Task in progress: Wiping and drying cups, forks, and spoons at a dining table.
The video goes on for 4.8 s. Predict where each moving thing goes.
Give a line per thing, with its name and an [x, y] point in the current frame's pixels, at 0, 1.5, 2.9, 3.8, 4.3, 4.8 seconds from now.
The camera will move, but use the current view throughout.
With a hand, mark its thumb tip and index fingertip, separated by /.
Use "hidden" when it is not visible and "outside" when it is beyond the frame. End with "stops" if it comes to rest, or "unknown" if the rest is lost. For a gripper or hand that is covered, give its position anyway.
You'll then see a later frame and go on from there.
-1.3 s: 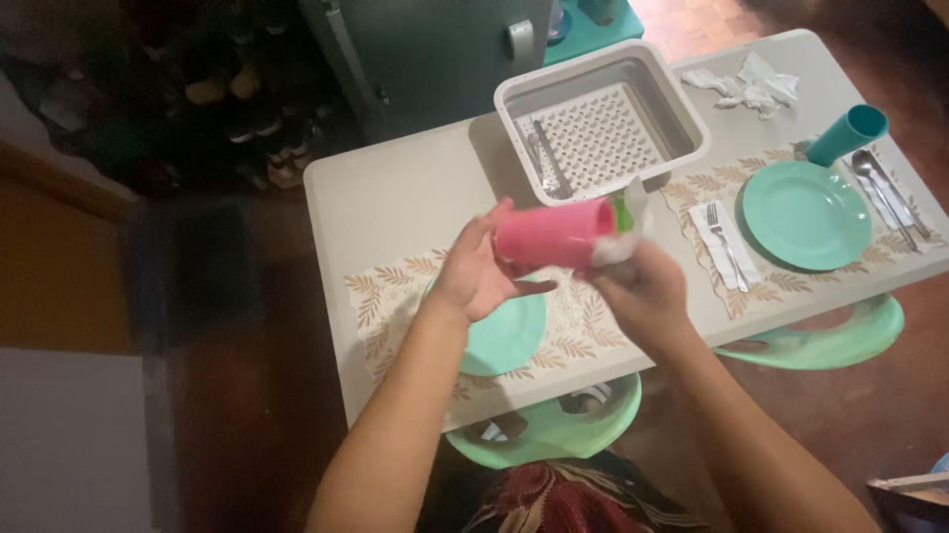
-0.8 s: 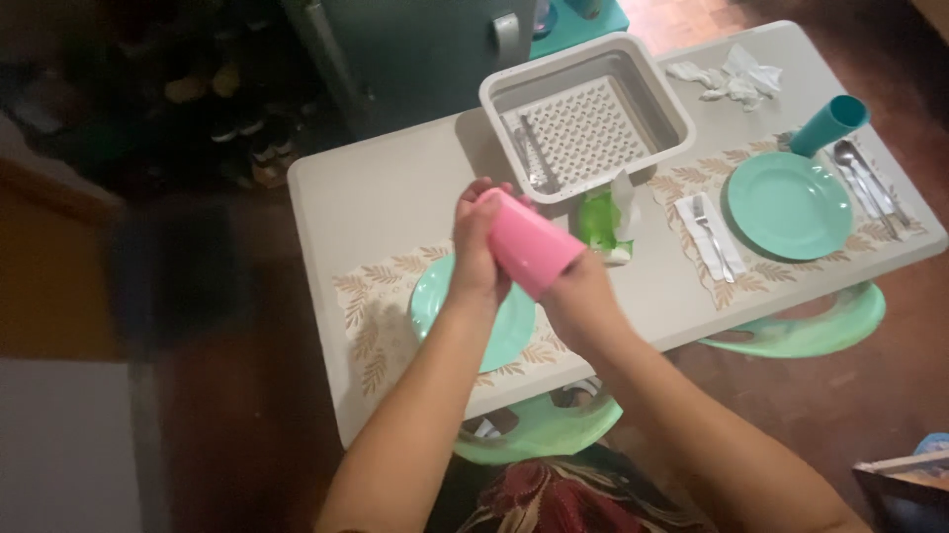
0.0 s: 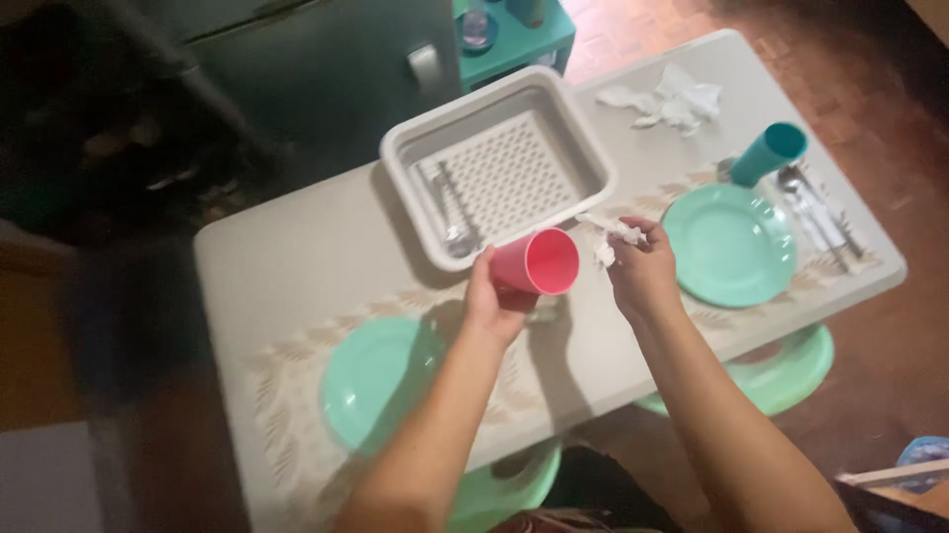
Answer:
pink plastic cup: [537, 262] [404, 330] [420, 301] [416, 327] [352, 308] [453, 297]
white tissue: hidden [439, 348] [468, 354] [445, 267] [381, 375] [425, 365]
left hand: [486, 248]/[513, 245] [355, 323]/[395, 305] [390, 345]/[460, 290] [379, 334]/[420, 309] [347, 347]/[379, 292] [354, 350]/[364, 284]
right hand: [612, 238]/[627, 220] [453, 365]/[445, 330] [485, 278]/[430, 284] [462, 306]/[444, 289] [414, 402]/[389, 336] [482, 324]/[425, 294]

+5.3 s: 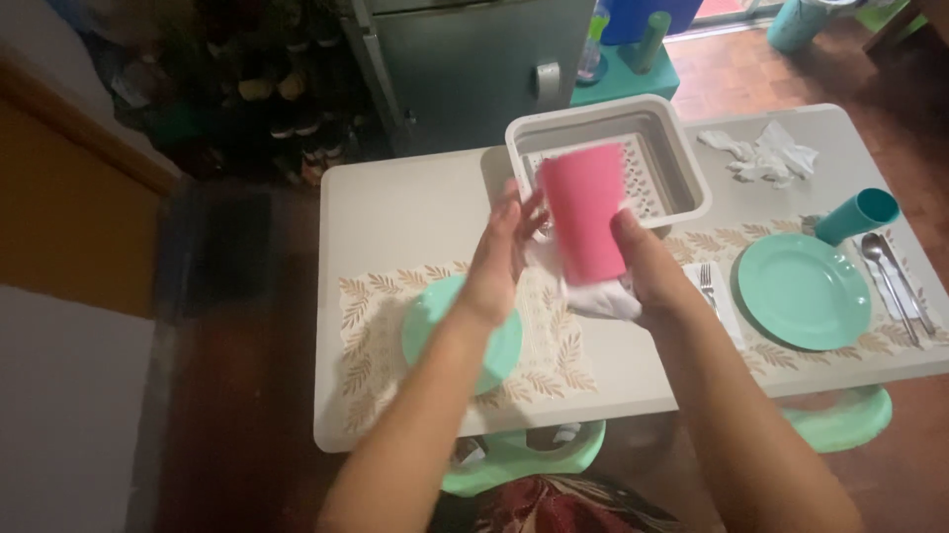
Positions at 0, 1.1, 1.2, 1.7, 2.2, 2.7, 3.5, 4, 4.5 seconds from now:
pink plastic cup: [587, 212] [520, 240] [547, 252] [581, 292] [572, 267] [583, 276] [557, 269] [561, 296] [564, 266]
white tissue: [590, 290] [552, 196] [570, 182] [572, 229] [574, 279] hidden hidden hidden [631, 216]
left hand: [509, 208]/[520, 182] [467, 202]/[556, 198] [486, 217]/[541, 200] [562, 313]/[601, 248] [600, 319]/[582, 230] [616, 324]/[595, 248] [552, 224]/[548, 198] [543, 270]/[580, 242] [531, 222]/[585, 240]
right hand: [624, 211]/[579, 216] [529, 264]/[525, 211] [597, 221]/[591, 169] [538, 305]/[540, 263] [575, 295]/[597, 276] [561, 314]/[546, 306] [515, 325]/[527, 264] [593, 333]/[576, 304] [656, 216]/[650, 211]

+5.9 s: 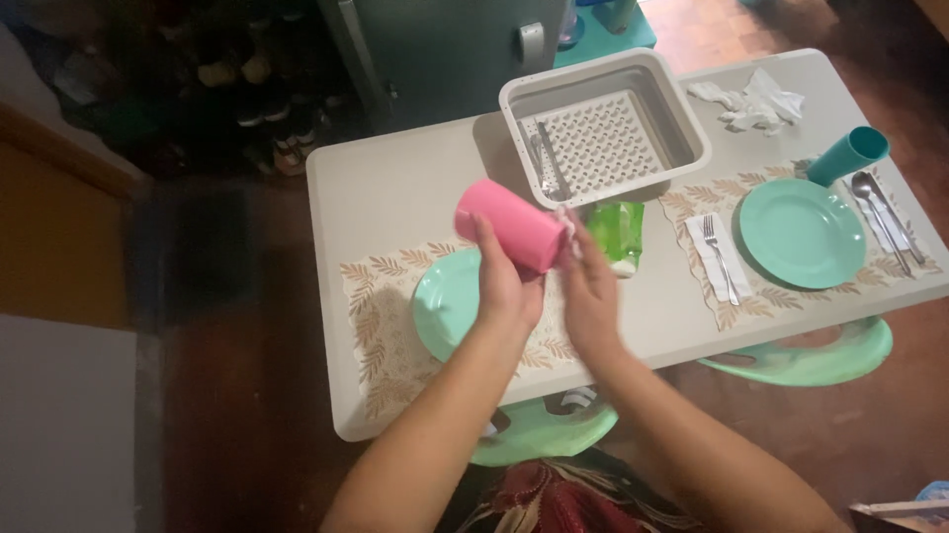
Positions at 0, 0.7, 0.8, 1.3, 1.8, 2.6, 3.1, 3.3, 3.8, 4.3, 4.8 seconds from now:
pink plastic cup: [510, 227] [491, 234] [492, 236] [493, 217] [488, 192] stops
white tissue: [568, 234] [581, 243] [575, 238] [565, 223] [738, 106] [695, 109] stops
white tissue: hidden hidden hidden hidden hidden hidden [608, 177] [634, 135] [621, 133] [637, 159] [648, 159]
green tissue pack: [617, 237] [617, 237] [617, 237] [617, 237] [617, 237] [633, 108] [605, 163] [625, 162] [599, 190] stops
metal fork: hidden [517, 160] [517, 160] [517, 160] [517, 160] [517, 160] [517, 160] [517, 160] [517, 160] [498, 102] [564, 69]
left hand: [472, 223]/[508, 207] [513, 248]/[471, 220] [512, 249]/[471, 223] [525, 232]/[464, 193] [642, 172]/[653, 148] [597, 225]/[573, 186] [619, 232]/[570, 187] [590, 182]/[574, 159] [531, 127]/[531, 123] [504, 128]/[507, 130] [560, 79]/[557, 75]
right hand: [564, 254]/[568, 211] [593, 230]/[588, 235] [585, 225]/[576, 229] [582, 203]/[564, 206] [741, 107]/[750, 102] [598, 191]/[599, 171] [623, 176]/[631, 164] [663, 127]/[679, 114] [637, 151]/[644, 139] [675, 139]/[672, 116] [665, 129]/[657, 124]

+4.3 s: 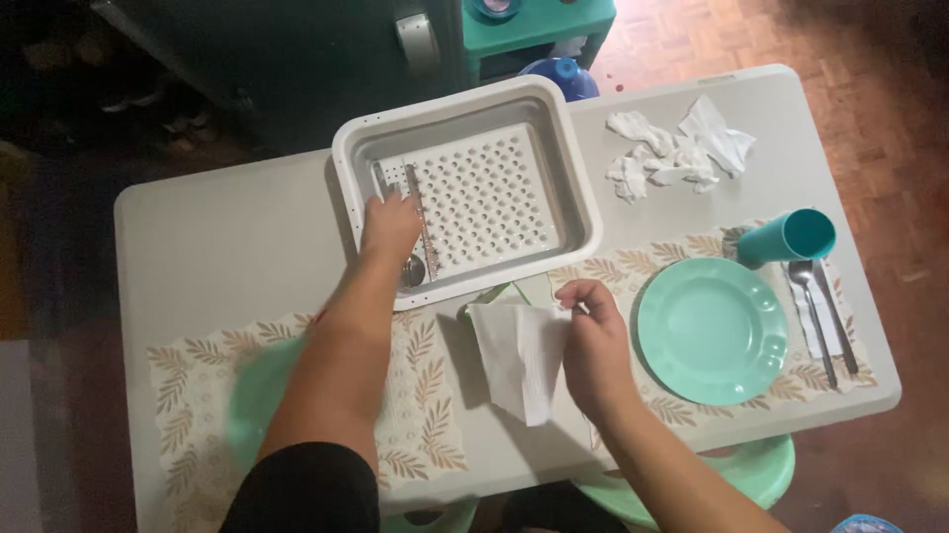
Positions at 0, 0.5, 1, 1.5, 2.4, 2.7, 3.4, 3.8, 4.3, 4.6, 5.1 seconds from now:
white tissue: [519, 355] [542, 337] [465, 281] [273, 432] [282, 498] outside [405, 378] [325, 436] [315, 444] [317, 492] [363, 519]
metal fork: [394, 195] [444, 207] [404, 382] [264, 500] [206, 506] [173, 455] outside outside outside [216, 510] [330, 404]
left hand: [402, 228]/[408, 226] [441, 217]/[438, 209] [434, 375]/[439, 369] [296, 455]/[304, 445] [228, 417]/[270, 404] [188, 370]/[223, 368] [288, 509]/[278, 434] [290, 473]/[270, 432] [255, 468]/[284, 441] [228, 399]/[269, 389] [352, 375]/[360, 376]
right hand: [568, 330]/[567, 298] [562, 304]/[557, 287] [475, 341]/[461, 323] [328, 457]/[307, 419] [293, 485]/[300, 465] [326, 525]/[329, 503] [422, 371]/[439, 349] [329, 451]/[330, 419] [302, 461]/[301, 422] [304, 500]/[305, 467] [353, 519]/[353, 499]

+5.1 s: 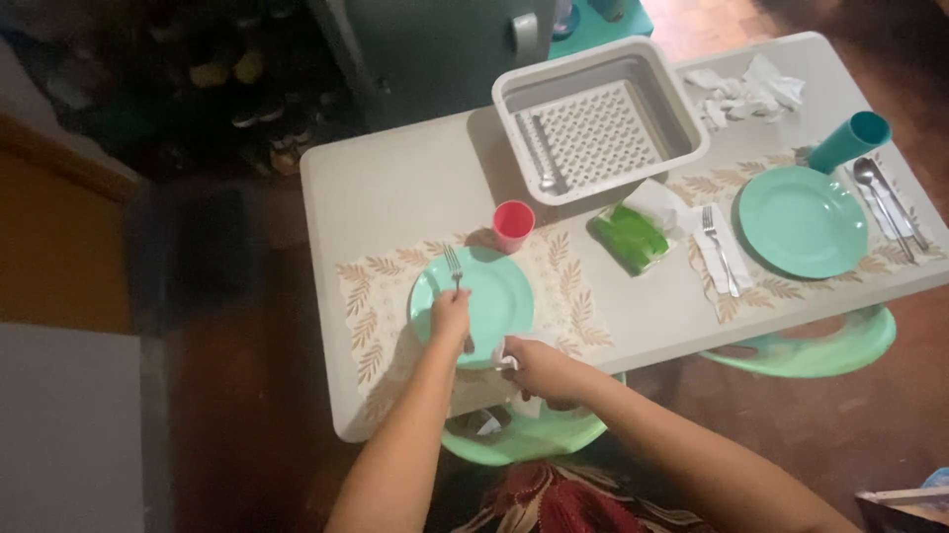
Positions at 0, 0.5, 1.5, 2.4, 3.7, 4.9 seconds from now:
white tissue: [513, 370] [555, 290] [647, 194] [440, 226] [452, 300] [453, 379]
metal fork: [460, 298] [436, 337] hidden [345, 444] stops
metal spoon: [538, 157] [538, 157] [540, 118] [408, 324] [414, 376] [480, 226]
left hand: [466, 287]/[469, 293] [433, 309]/[423, 305] [511, 138]/[515, 138] [442, 308]/[447, 293] [439, 312]/[449, 305] [445, 367]/[436, 320]
right hand: [506, 368]/[500, 357] [554, 302]/[554, 285] [639, 203]/[630, 197] [466, 283]/[434, 259] [436, 310]/[441, 294] [494, 210]/[484, 218]

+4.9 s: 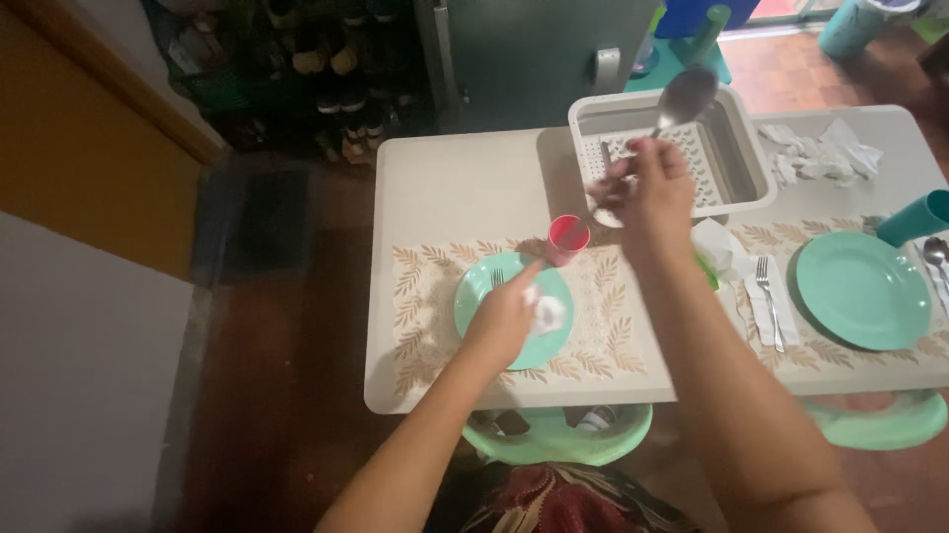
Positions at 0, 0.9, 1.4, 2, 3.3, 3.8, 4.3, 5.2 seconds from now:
white tissue: [543, 309] [509, 257] [492, 293] [475, 326] [658, 199] [659, 191] [704, 140] [580, 132]
metal spoon: [652, 136] [532, 275] [560, 223] [531, 303] hidden hidden [523, 291] hidden
metal table knife: [608, 163] [608, 163] [608, 163] [608, 163] [608, 163] [576, 123] [639, 74] [521, 215]
left hand: [537, 297]/[538, 251] [493, 240]/[489, 210] [529, 258]/[535, 242] [469, 324]/[475, 317] [561, 154]/[563, 155] [569, 142]/[577, 144] [624, 109]/[623, 93] [518, 233]/[521, 219]
right hand: [639, 144]/[624, 151] [538, 287]/[531, 267] [551, 251]/[549, 239] [528, 299]/[530, 297] [670, 191]/[666, 195] [674, 182]/[669, 186] [706, 145]/[714, 138] [576, 139]/[571, 128]

